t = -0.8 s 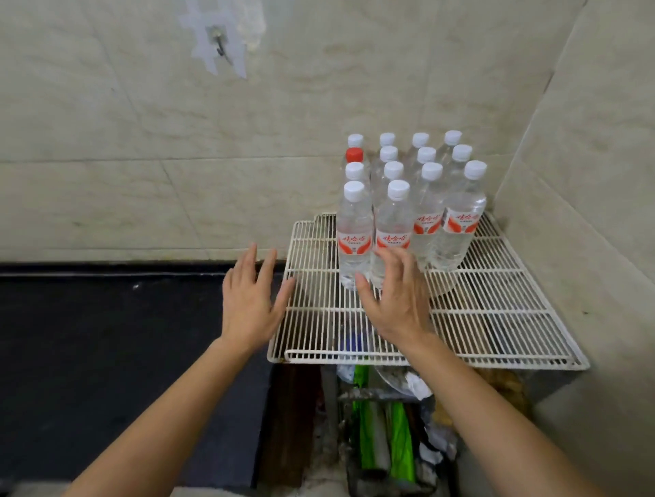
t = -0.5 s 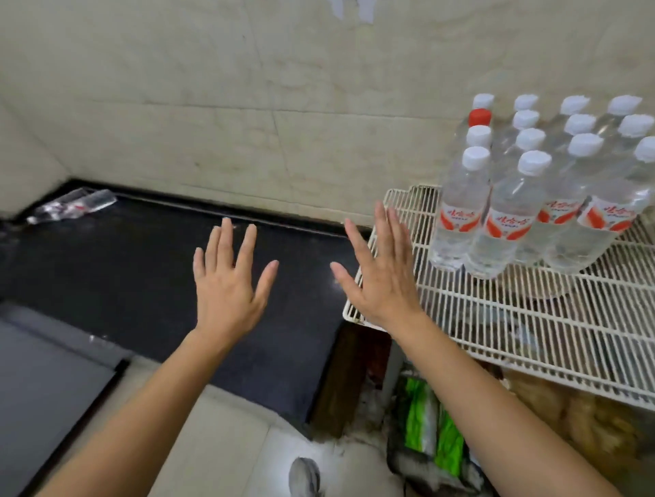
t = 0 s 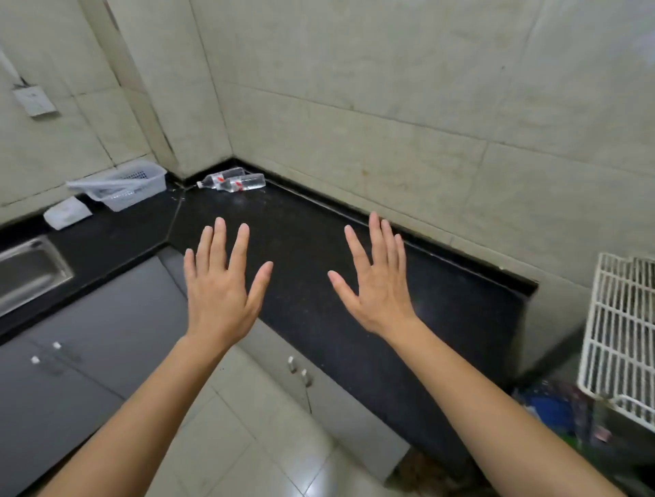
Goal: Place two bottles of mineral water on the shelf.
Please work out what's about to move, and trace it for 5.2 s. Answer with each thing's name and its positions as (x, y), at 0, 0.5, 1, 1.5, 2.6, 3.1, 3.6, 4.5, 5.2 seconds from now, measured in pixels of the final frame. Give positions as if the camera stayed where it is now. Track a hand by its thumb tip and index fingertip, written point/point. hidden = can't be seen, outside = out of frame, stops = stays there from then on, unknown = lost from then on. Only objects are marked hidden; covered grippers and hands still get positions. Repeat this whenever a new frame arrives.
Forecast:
clear water bottle with white cap: (222, 178) (222, 178) (222, 178) (222, 178) (216, 178) (201, 183) (202, 187) stops
clear water bottle with white cap: (243, 183) (243, 183) (243, 183) (243, 183) (237, 193) (232, 182) (236, 199) (219, 196) (223, 199)
left hand: (263, 264)/(240, 229) (166, 217)/(148, 193) (180, 162)/(172, 147) (189, 157)/(186, 147) (203, 192)/(208, 180) (200, 165)/(201, 166) (204, 183)/(208, 169) (208, 189)/(208, 168) (206, 187)/(210, 174)
right hand: (335, 271)/(352, 226) (217, 228)/(223, 195) (217, 172)/(223, 152) (220, 166)/(227, 150) (229, 199)/(229, 190) (224, 175)/(238, 174) (231, 200)/(247, 186) (208, 199)/(226, 187) (208, 201)/(233, 185)

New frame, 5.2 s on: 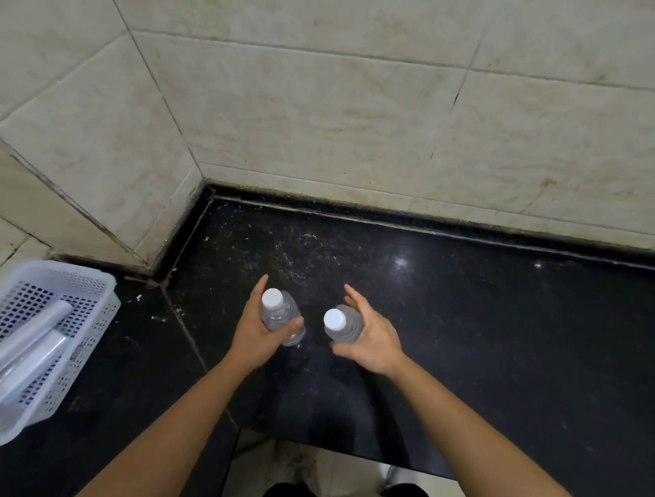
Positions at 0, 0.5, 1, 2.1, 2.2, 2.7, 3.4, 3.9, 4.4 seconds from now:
clear water bottle with white cap: (283, 318) (299, 283) (383, 219) hidden hidden hidden outside outside outside
clear water bottle with white cap: (344, 324) (393, 271) (505, 239) hidden hidden hidden outside outside outside
left hand: (303, 320)/(272, 276) (304, 241)/(291, 245) (372, 83)/(389, 127) unknown
right hand: (331, 350)/(343, 285) (388, 236)/(394, 234) (543, 138)/(500, 166) unknown

